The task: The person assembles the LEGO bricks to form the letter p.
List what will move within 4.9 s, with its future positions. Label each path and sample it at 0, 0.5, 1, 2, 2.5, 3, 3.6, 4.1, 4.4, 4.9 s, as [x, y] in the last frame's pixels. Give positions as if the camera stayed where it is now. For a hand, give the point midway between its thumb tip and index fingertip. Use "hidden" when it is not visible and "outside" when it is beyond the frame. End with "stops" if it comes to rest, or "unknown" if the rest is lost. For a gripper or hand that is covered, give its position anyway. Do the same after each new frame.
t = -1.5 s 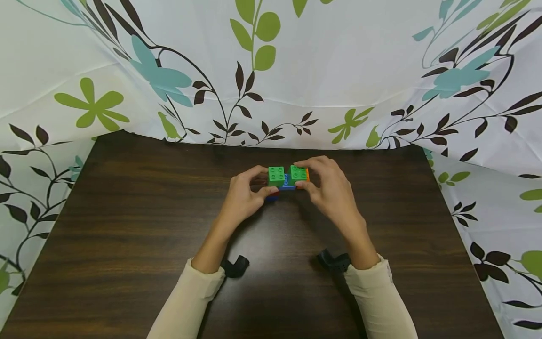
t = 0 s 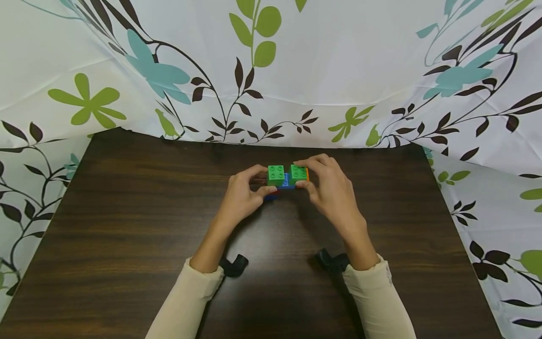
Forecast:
right hand: [293, 174] [295, 174] [292, 174] [298, 173] [307, 171] [309, 173] [305, 180] [309, 181] [311, 179] [317, 172]

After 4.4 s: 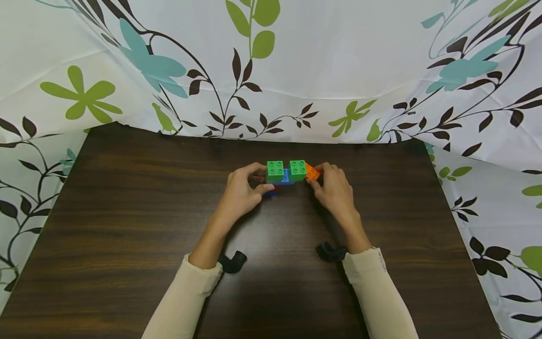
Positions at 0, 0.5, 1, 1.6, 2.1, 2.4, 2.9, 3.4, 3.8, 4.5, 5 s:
orange rectangular LEGO brick: [312, 172] [312, 165] [313, 160] [312, 157] [311, 153] [307, 152] [295, 153] [284, 159] [281, 164] stops
right hand: [311, 175] [317, 168] [319, 164] [319, 161] [319, 156] [316, 154] [304, 155] [292, 160] [287, 163] stops

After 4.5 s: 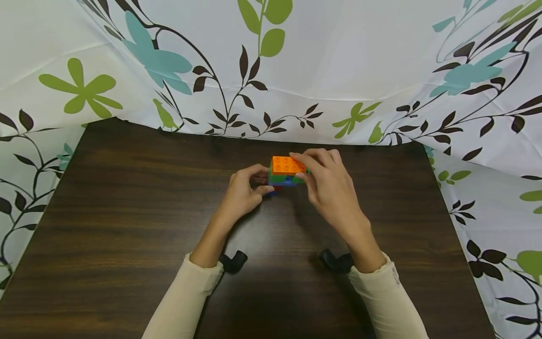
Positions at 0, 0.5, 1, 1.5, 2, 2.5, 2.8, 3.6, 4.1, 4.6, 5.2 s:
green square LEGO brick: [296, 180] [297, 180] [297, 181] [297, 181] [297, 180] [296, 181] [296, 181] [305, 173] [305, 170] [304, 167] [300, 166]
orange rectangular LEGO brick: [289, 166] [288, 165] [288, 166] [288, 165] [288, 165] [286, 166] [286, 166] [288, 167] [288, 163] [287, 158] [287, 151]

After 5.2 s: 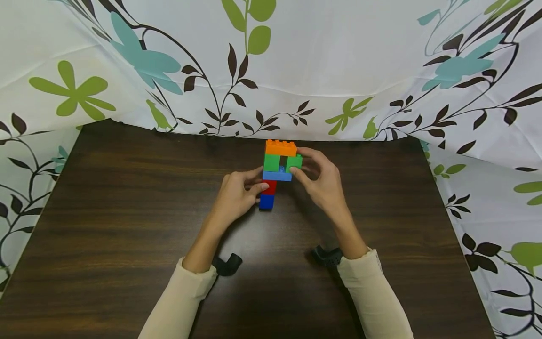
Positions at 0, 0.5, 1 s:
green square LEGO brick: [294, 164] [287, 166] [282, 166]
orange rectangular LEGO brick: [280, 149] [275, 152] [270, 154]
right hand: [292, 160] [287, 163] [282, 165]

